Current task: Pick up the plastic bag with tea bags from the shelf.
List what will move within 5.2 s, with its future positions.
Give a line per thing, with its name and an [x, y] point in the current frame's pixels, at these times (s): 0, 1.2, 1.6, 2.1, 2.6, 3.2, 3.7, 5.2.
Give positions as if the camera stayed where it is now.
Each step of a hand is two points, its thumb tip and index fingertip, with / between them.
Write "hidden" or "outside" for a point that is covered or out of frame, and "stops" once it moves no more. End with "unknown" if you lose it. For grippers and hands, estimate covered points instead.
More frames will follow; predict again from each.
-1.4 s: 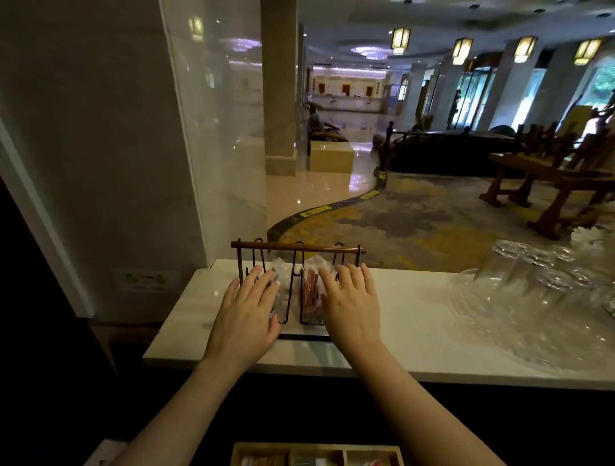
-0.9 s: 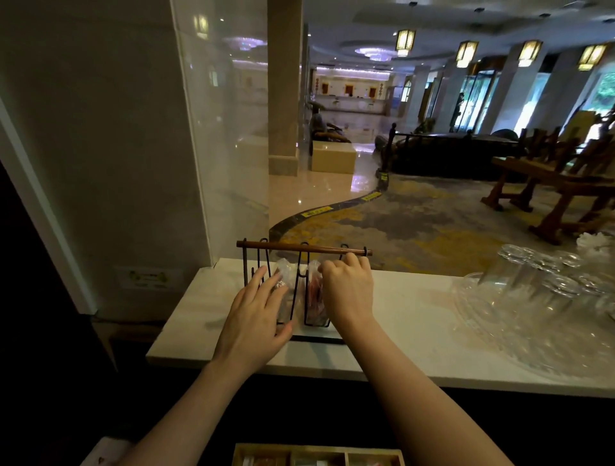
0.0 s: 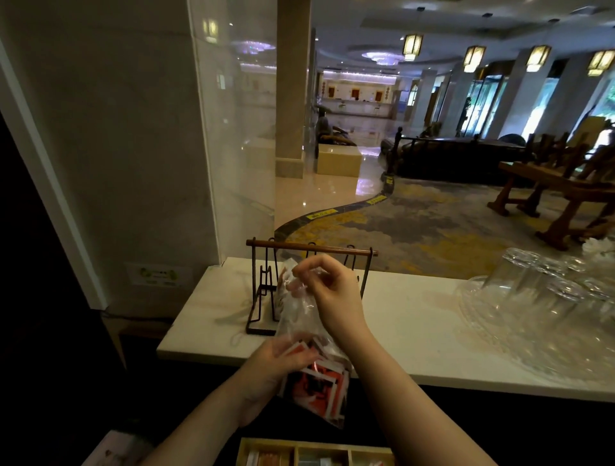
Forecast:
clear plastic bag of red tea bags: [313, 360] [253, 334] [256, 336] [285, 371] [285, 404] [279, 391] [280, 386] hidden
clear plastic bag of brown tea bags: [286, 277] [290, 279] [282, 285] [278, 330] [279, 353] [269, 349] [272, 347] outside
clear plastic bag of grey-green tea bags: hidden [332, 286] [332, 286] [332, 286] [332, 286] [332, 290] [328, 297] [271, 419]
left hand: [323, 356]/[326, 343] [231, 304]/[252, 317] [233, 304]/[256, 316] [251, 308]/[277, 314] [280, 341]/[288, 342] [266, 332]/[274, 330] [264, 331]/[272, 331] [272, 398]/[288, 396]
right hand: [302, 270]/[296, 270] [287, 303]/[283, 293] [288, 255]/[277, 261] [294, 299]/[297, 284] [297, 321]/[299, 302] [326, 310]/[329, 285] [332, 295]/[328, 289] [285, 397]/[283, 369]

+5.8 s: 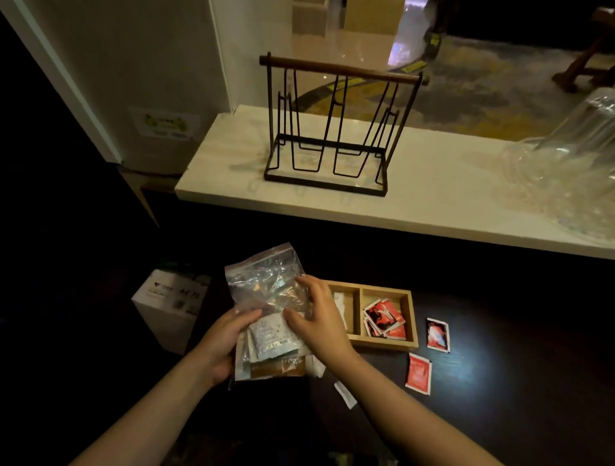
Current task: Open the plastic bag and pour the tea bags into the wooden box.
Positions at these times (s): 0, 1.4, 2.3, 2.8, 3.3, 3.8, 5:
clear plastic bag of red tea bags: hidden [218, 352] [261, 344] stops
clear plastic bag of brown tea bags: [275, 368] [266, 397] [286, 392] stops
clear plastic bag of grey-green tea bags: [269, 309] [240, 352] [285, 328] [294, 350] [299, 331] [306, 335] [309, 332]
left hand: [262, 315]/[271, 312] [230, 355]/[187, 343] [249, 324]/[256, 327] [303, 328]/[305, 333] [300, 307]/[309, 309] [312, 302]/[315, 311] [306, 305]/[304, 317]
right hand: [282, 309]/[295, 277] [268, 346]/[258, 338] [306, 321]/[298, 311] [289, 331]/[285, 325] [292, 332]/[298, 312] [306, 312]/[303, 304] [311, 311]/[311, 316]

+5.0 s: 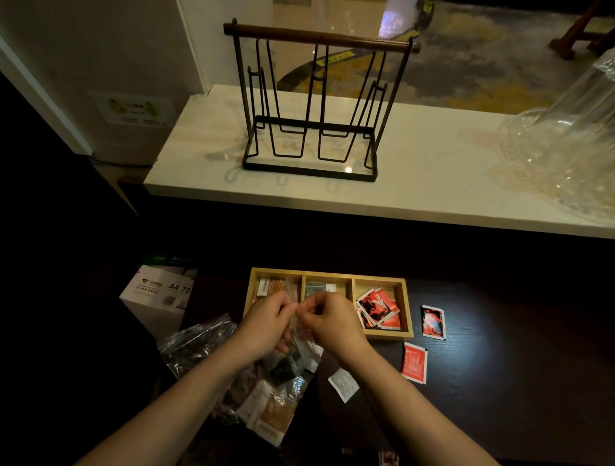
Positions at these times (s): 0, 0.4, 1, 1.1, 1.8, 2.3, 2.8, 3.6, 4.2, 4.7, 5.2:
clear plastic bag of grey-green tea bags: [291, 341] [292, 333] [293, 314] [296, 305] [293, 293] [293, 301] [296, 295] [310, 285] [309, 281] [305, 276] [306, 287]
left hand: [294, 302]/[291, 316] [279, 302]/[271, 314] [250, 305]/[261, 316] [257, 315]/[276, 328] [234, 297]/[245, 310] [240, 293]/[252, 297] [254, 280]/[263, 287] [287, 258]/[296, 240] [288, 256]/[288, 245] [257, 248]/[257, 274] [243, 287]/[249, 295]
right hand: [299, 308]/[299, 315] [331, 291]/[332, 287] [288, 295]/[286, 293] [295, 282]/[289, 279] [358, 271]/[347, 269] [352, 298]/[346, 300] [352, 297]/[346, 302] [354, 300]/[348, 305] [353, 301]/[346, 305] [363, 277]/[335, 277] [356, 280]/[368, 280]

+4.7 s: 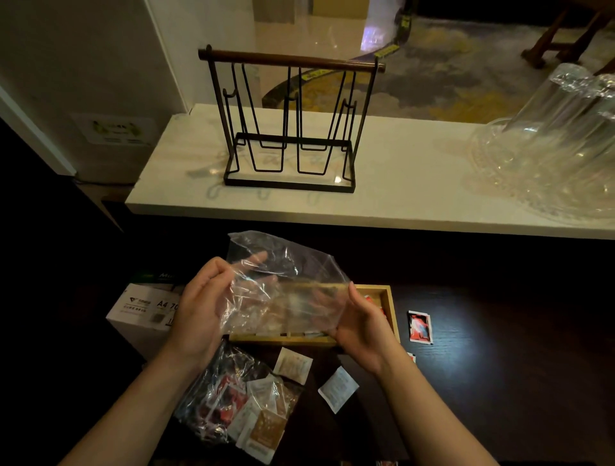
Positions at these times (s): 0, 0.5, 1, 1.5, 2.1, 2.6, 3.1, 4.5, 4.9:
clear plastic bag of brown tea bags: [258, 411] [258, 411] [258, 411] [258, 411] [258, 411] [258, 411] [255, 400] [284, 348] [280, 351]
clear plastic bag of grey-green tea bags: [284, 288] [288, 299] [336, 277] [451, 330] [441, 342] [445, 341] [446, 347] stops
left hand: [236, 263]/[236, 289] [227, 301]/[233, 310] [234, 311]/[240, 314] [245, 359]/[246, 362] [240, 367]/[237, 366] [240, 367]/[221, 339] [236, 358]/[237, 359] [280, 295]/[275, 313] [277, 295]/[278, 311]
right hand: [345, 286]/[319, 288] [339, 289]/[351, 288] [381, 288]/[377, 265] [448, 366]/[466, 350] [445, 372]/[470, 373] [428, 371]/[433, 352] [414, 344]/[418, 328] [283, 314]/[273, 312] [275, 307]/[277, 294]

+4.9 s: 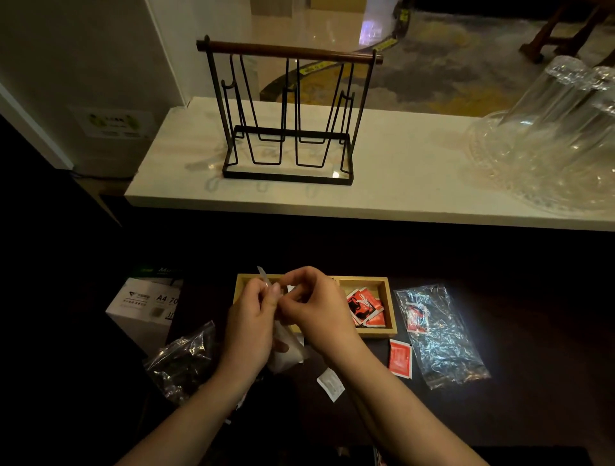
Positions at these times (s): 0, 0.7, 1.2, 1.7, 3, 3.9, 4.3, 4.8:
clear plastic bag of brown tea bags: [281, 336] [277, 322] [278, 321] [284, 305] [260, 317] [237, 296] [218, 302] [221, 300]
left hand: [277, 285]/[277, 300] [268, 283]/[272, 301] [267, 282]/[271, 297] [269, 286]/[267, 301] [251, 282]/[245, 288] [187, 296]/[204, 304] [164, 291]/[171, 306] [172, 285]/[171, 300]
right hand: [275, 296]/[276, 284] [278, 293]/[275, 289] [275, 285]/[272, 289] [296, 274]/[289, 273] [245, 294]/[252, 283] [278, 258]/[281, 256] [270, 278]/[272, 275] [273, 289]/[276, 289]

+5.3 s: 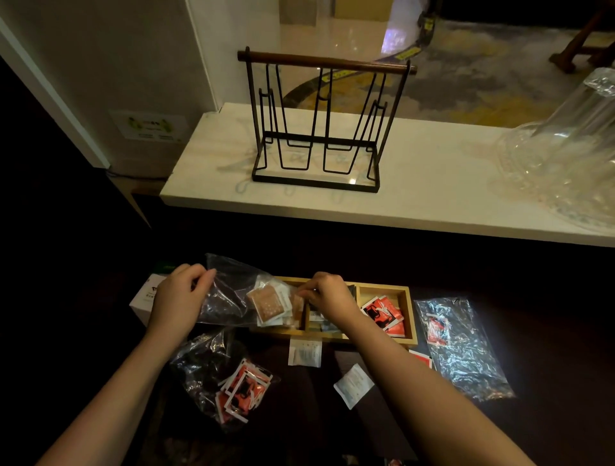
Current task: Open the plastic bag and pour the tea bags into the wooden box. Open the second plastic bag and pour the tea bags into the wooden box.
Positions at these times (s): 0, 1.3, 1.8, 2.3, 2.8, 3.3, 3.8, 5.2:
clear plastic bag of red tea bags: [226, 380] [226, 380] [226, 380] [226, 380] [226, 380] [226, 380] [226, 380] [243, 382]
clear plastic bag of brown tea bags: [248, 296] [257, 282] [266, 283] [265, 282] [257, 280] [249, 285] [297, 299] [460, 349]
left hand: [212, 270]/[210, 288] [228, 252]/[221, 273] [237, 254]/[226, 278] [237, 259]/[223, 281] [221, 256]/[213, 274] [209, 279]/[220, 275] [243, 292]/[253, 287] [240, 334]/[231, 330]
right hand: [301, 289]/[298, 289] [302, 291]/[302, 291] [309, 288]/[309, 289] [309, 288]/[308, 289] [311, 286]/[310, 285] [295, 277]/[279, 295] [338, 299]/[333, 296] [459, 374]/[456, 383]

